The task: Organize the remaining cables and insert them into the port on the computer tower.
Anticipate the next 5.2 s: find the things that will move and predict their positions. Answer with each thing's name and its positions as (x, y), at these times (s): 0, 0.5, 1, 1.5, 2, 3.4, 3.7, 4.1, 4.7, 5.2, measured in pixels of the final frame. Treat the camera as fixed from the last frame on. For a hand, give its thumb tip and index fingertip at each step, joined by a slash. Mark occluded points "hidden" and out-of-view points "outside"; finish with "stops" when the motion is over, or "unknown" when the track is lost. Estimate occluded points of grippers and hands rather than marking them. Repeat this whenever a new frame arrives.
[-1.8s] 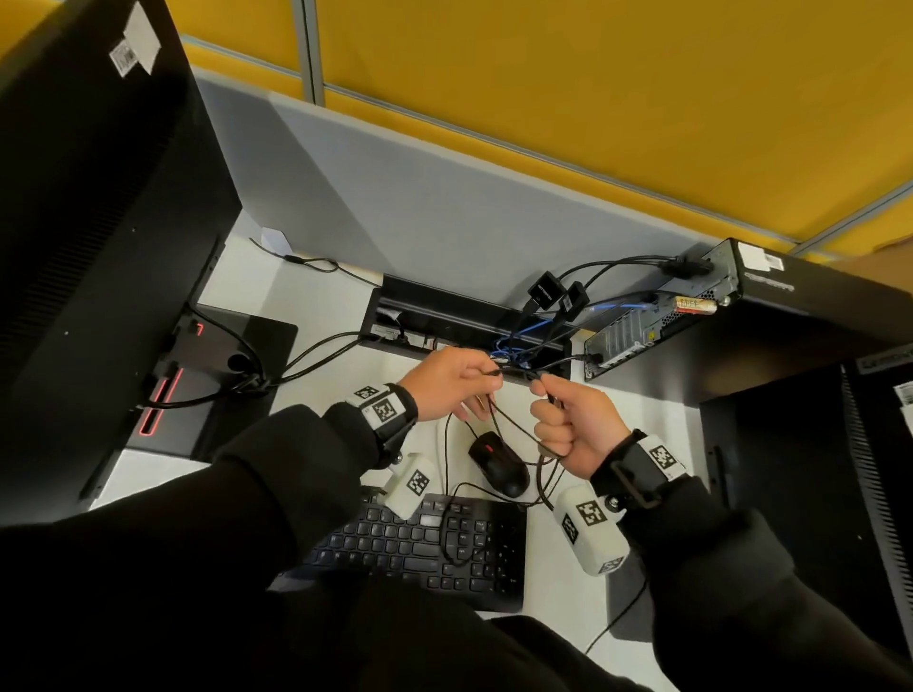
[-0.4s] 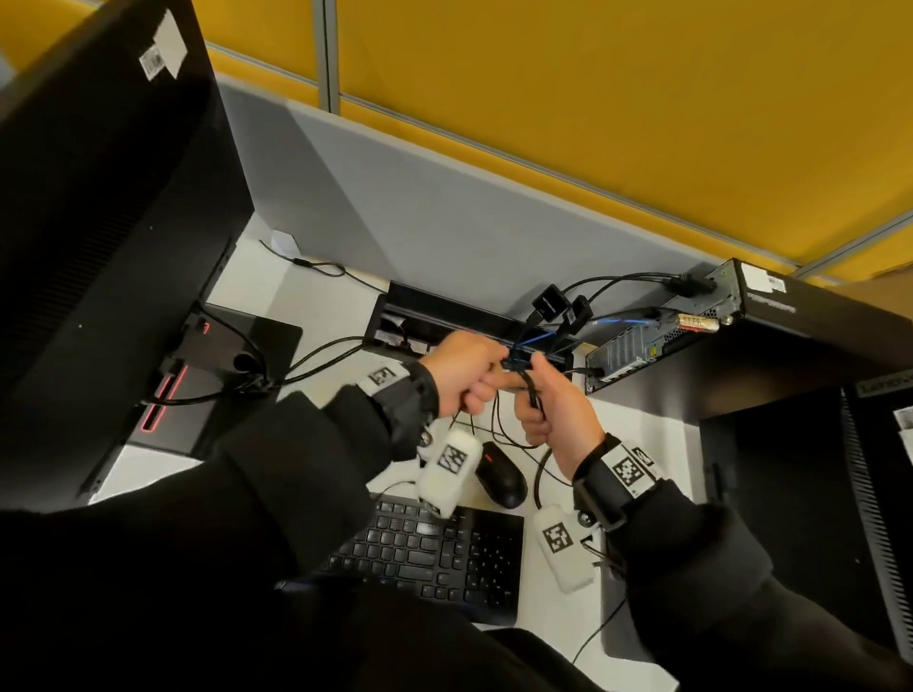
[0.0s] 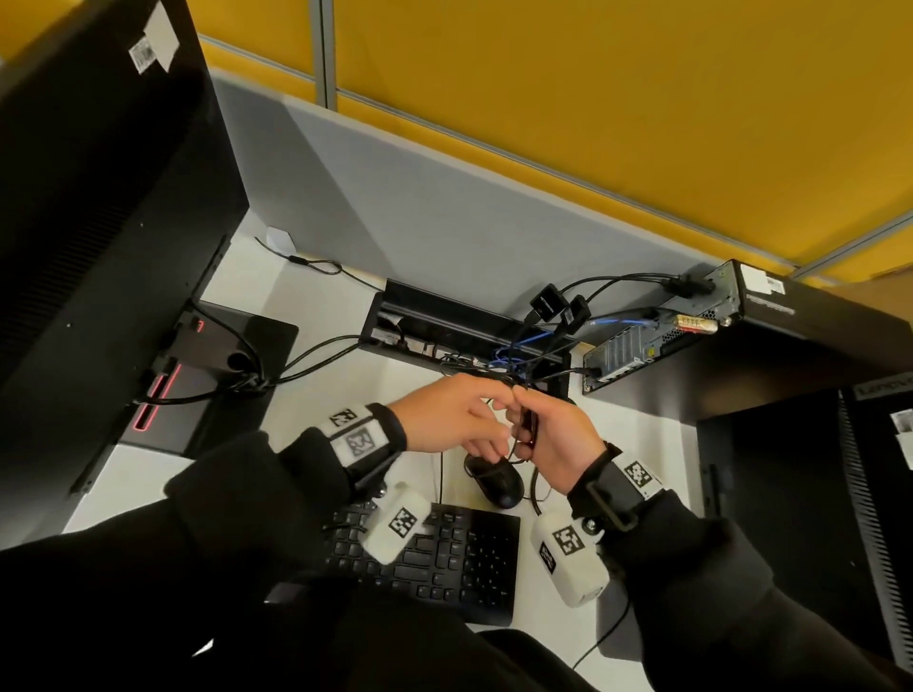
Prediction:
thin black USB cable: (522, 407) (503, 391) (513, 304) (468, 325) (463, 348) (444, 344) (449, 354) (459, 354) (478, 367) (494, 376)
left hand: (511, 427)/(520, 415) (512, 422)/(539, 377) (494, 324)/(490, 326) (443, 330)/(436, 337) (442, 341)/(442, 346) (430, 339)/(425, 345) (420, 345)/(415, 345) (431, 344)/(430, 352) (455, 357)/(444, 349) (466, 369)/(464, 362)
right hand: (516, 389)/(501, 405) (507, 389)/(538, 414) (539, 317)/(521, 318) (504, 334)/(492, 337) (482, 357)/(477, 349) (453, 344)/(462, 347) (459, 376)/(460, 370) (488, 359)/(495, 359) (496, 377)/(494, 356) (532, 422)/(535, 414)

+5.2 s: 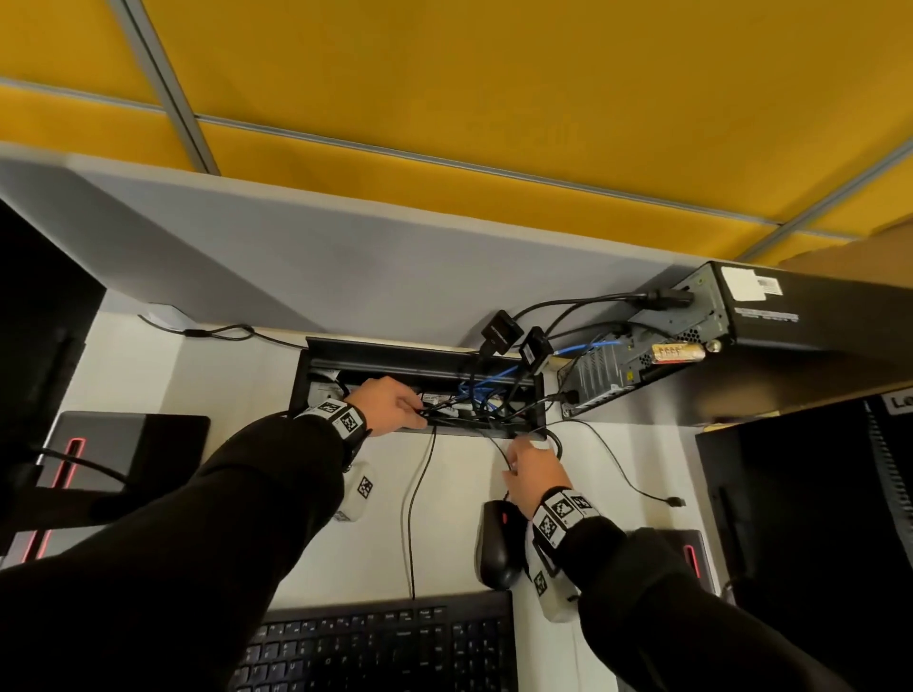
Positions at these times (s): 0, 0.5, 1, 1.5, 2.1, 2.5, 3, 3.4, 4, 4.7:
thin black USB cable: (456, 421) (475, 444) (474, 464) (462, 482) (460, 426) (479, 428) (468, 444) (516, 386) (602, 378) (601, 329)
black wired mouse: (499, 544) (489, 543) (550, 567) (540, 635) (546, 596) stops
left hand: (422, 421)/(420, 410) (429, 407)/(417, 403) (427, 410)/(425, 415) (418, 418)/(426, 411) (447, 405)/(464, 381) (393, 400)/(384, 403) (379, 398)/(397, 375) (511, 393)/(527, 393) (620, 403)/(618, 386) (596, 323)/(597, 330)
right hand: (509, 468)/(512, 457) (535, 497)/(534, 495) (524, 500)/(519, 512) (499, 551)/(530, 564) (472, 435)/(474, 435) (556, 454)/(559, 476) (558, 418)/(555, 430) (523, 388)/(530, 404) (591, 387)/(596, 382) (719, 268)/(718, 249)

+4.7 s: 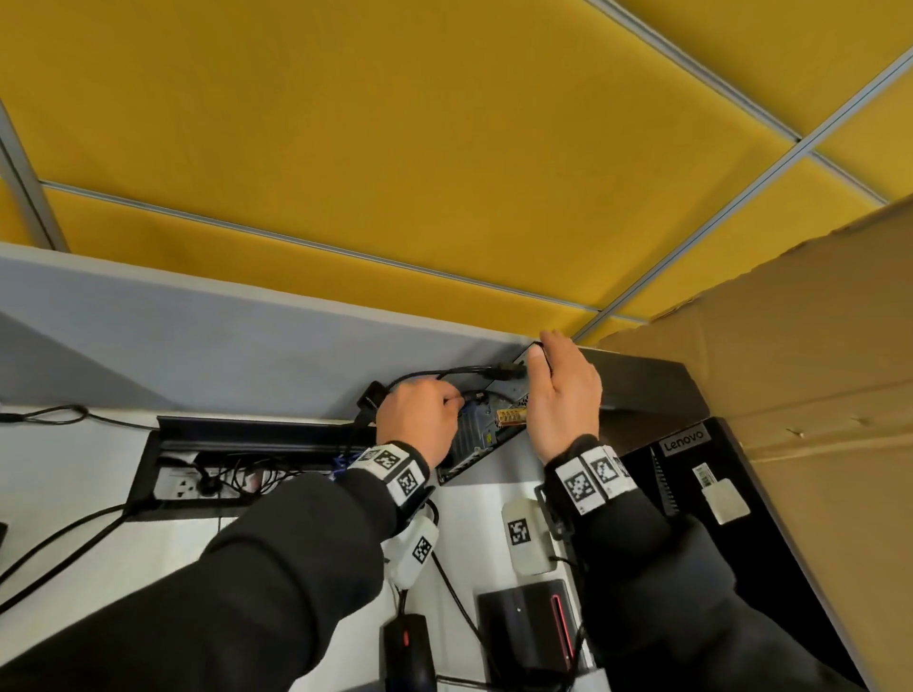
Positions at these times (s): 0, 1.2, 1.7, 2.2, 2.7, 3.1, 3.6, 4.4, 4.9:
thin black USB cable: (462, 398) (468, 405) (469, 404) (469, 403) (472, 398) (473, 398) (475, 397) (473, 401) (303, 536)
left hand: (457, 392)/(459, 399) (465, 395)/(464, 397) (458, 400)/(470, 402) (473, 395)/(463, 412) (463, 401)/(468, 398) (466, 399)/(472, 394) (464, 394)/(476, 387) (457, 423)/(471, 401) (228, 587)/(244, 546)
right hand: (538, 348)/(541, 333) (533, 357)/(546, 335) (529, 359)/(545, 335) (527, 359)/(544, 336) (523, 359)/(545, 335) (522, 359)/(543, 335) (522, 359)/(544, 335) (518, 363)/(534, 339) (385, 515)/(381, 524)

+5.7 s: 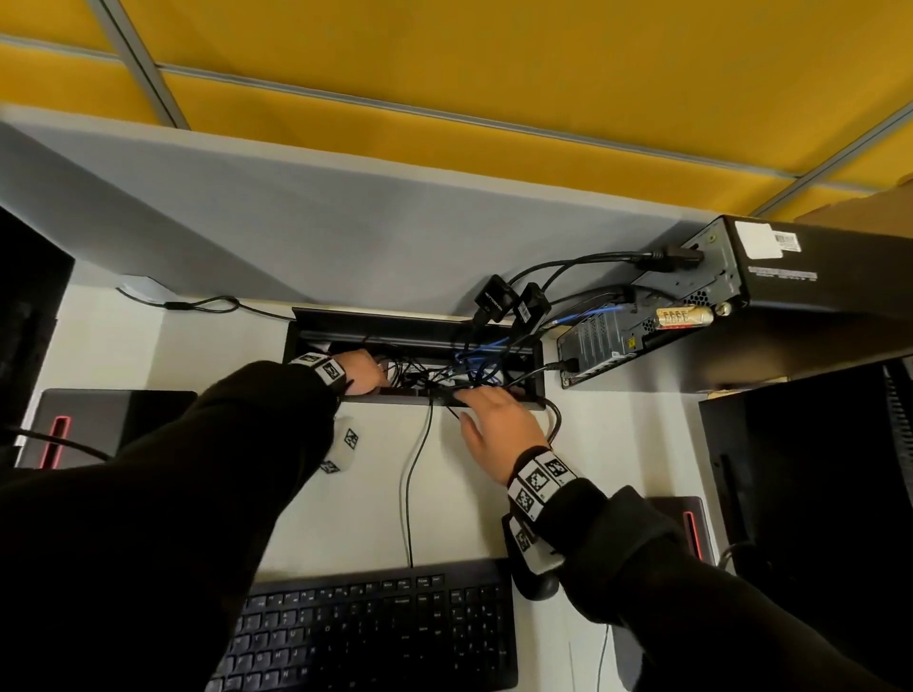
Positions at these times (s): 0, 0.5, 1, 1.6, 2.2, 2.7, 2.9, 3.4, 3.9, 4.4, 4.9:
thin black USB cable: (421, 385) (408, 379) (416, 377) (440, 392) (458, 422) stops
black cable tray lid: (411, 328) (411, 328) (411, 328) (411, 328) (411, 328) (411, 328) (411, 328) (411, 328) (411, 328) (411, 328) (421, 347)
bunch of black and blue cables with adapters: (504, 321) (504, 321) (504, 321) (501, 334) (502, 335) (498, 334) (498, 340) (499, 347) (502, 347) stops
left hand: (381, 380)/(374, 383) (374, 370)/(391, 330) (348, 374)/(345, 374) (429, 385)/(432, 345) (462, 396)/(468, 371) (457, 378)/(455, 373) (454, 386)/(453, 385) (448, 394)/(464, 382) (441, 403)/(468, 378) (433, 392)/(457, 370) (411, 369)/(439, 357)
right hand: (467, 412)/(460, 387) (414, 396)/(433, 384) (458, 411)/(450, 385) (481, 362)/(474, 368) (489, 387)/(482, 385) (480, 385)/(479, 382) (477, 378)/(475, 377) (480, 392)/(475, 391) (478, 392)/(471, 375) (469, 407)/(467, 389) (477, 426)/(478, 385)

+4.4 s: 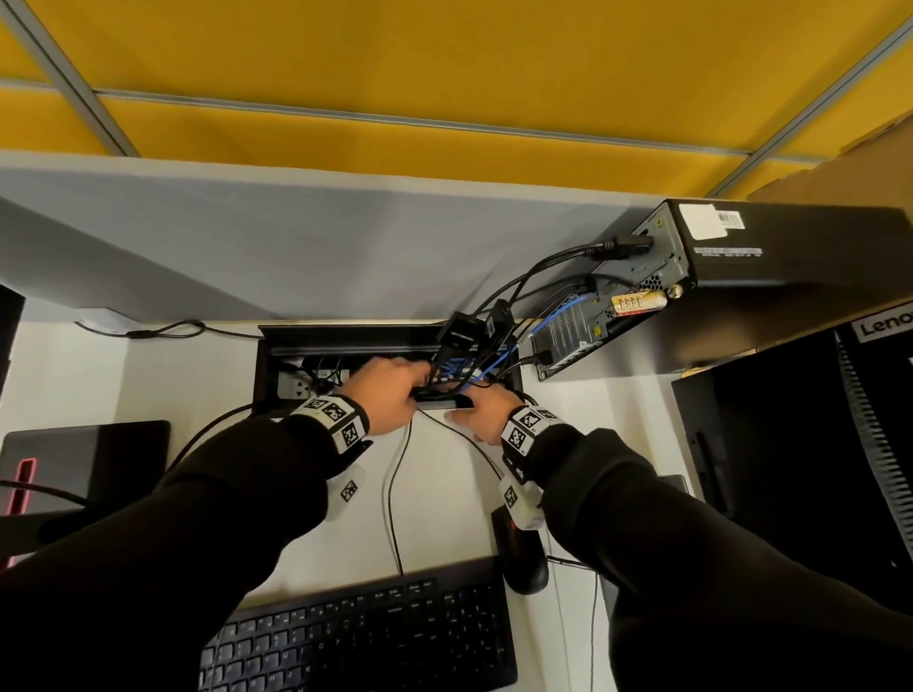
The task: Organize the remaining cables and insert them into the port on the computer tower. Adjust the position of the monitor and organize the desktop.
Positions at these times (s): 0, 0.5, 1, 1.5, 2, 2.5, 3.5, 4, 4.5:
black wired mouse: (521, 552) (521, 552) (521, 552) (521, 552) (521, 552) (532, 588) (557, 665) (555, 670) hidden
black keyboard: (359, 631) (359, 631) (359, 631) (359, 631) (359, 631) (359, 631) (354, 639) (343, 663) (334, 643)
black cable tray lid: (382, 337) (386, 354) (385, 369) (393, 374) stops
bunch of black and blue cables with adapters: (471, 345) (478, 343) (478, 354) (478, 357) (487, 385) stops
left hand: (410, 397)/(432, 373) (385, 377)/(412, 362) (376, 399)/(415, 383) (348, 431)/(371, 383) (347, 420)/(358, 397) (409, 448)/(410, 417) outside/(404, 587) outside/(403, 602) (203, 650)/(169, 615)
right hand: (447, 409)/(445, 391) (457, 427)/(455, 386) (481, 409)/(464, 386) (480, 419)/(470, 396) (474, 431)/(467, 395) (516, 556)/(501, 508) (528, 620)/(539, 588) (533, 623)/(538, 596) (471, 593)/(471, 581)

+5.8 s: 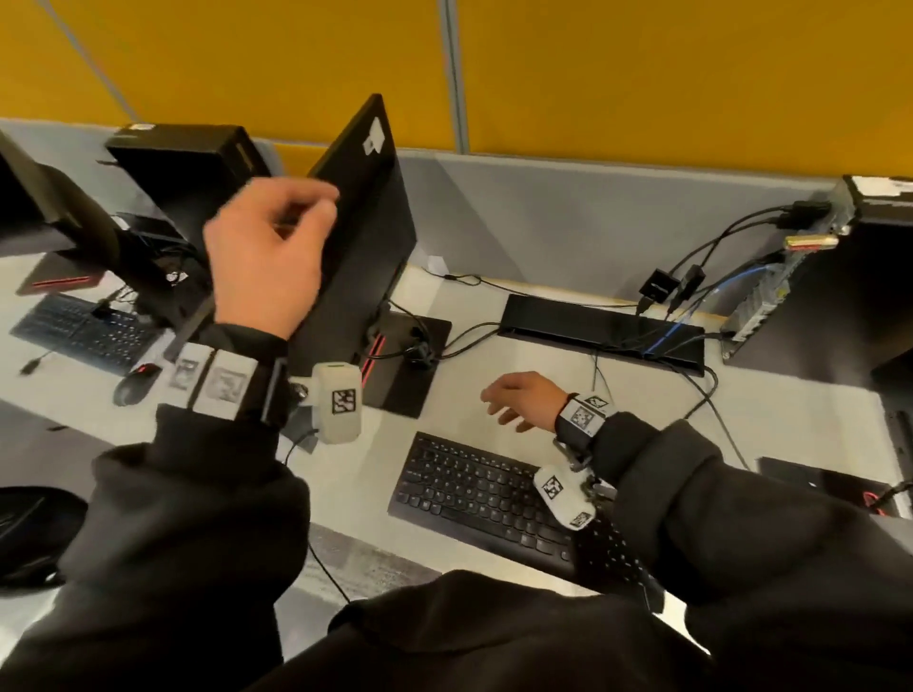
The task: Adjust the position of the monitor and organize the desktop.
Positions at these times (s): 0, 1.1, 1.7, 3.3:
black monitor with red-trimmed stand: (342, 250) (416, 287) (472, 282) (394, 315)
left hand: (327, 203)/(337, 191) (283, 252)/(294, 220) (305, 261)/(326, 283) (335, 388)/(330, 350)
right hand: (487, 393)/(488, 401) (438, 399)/(412, 428) (597, 352)/(572, 368) (598, 330)/(589, 327)

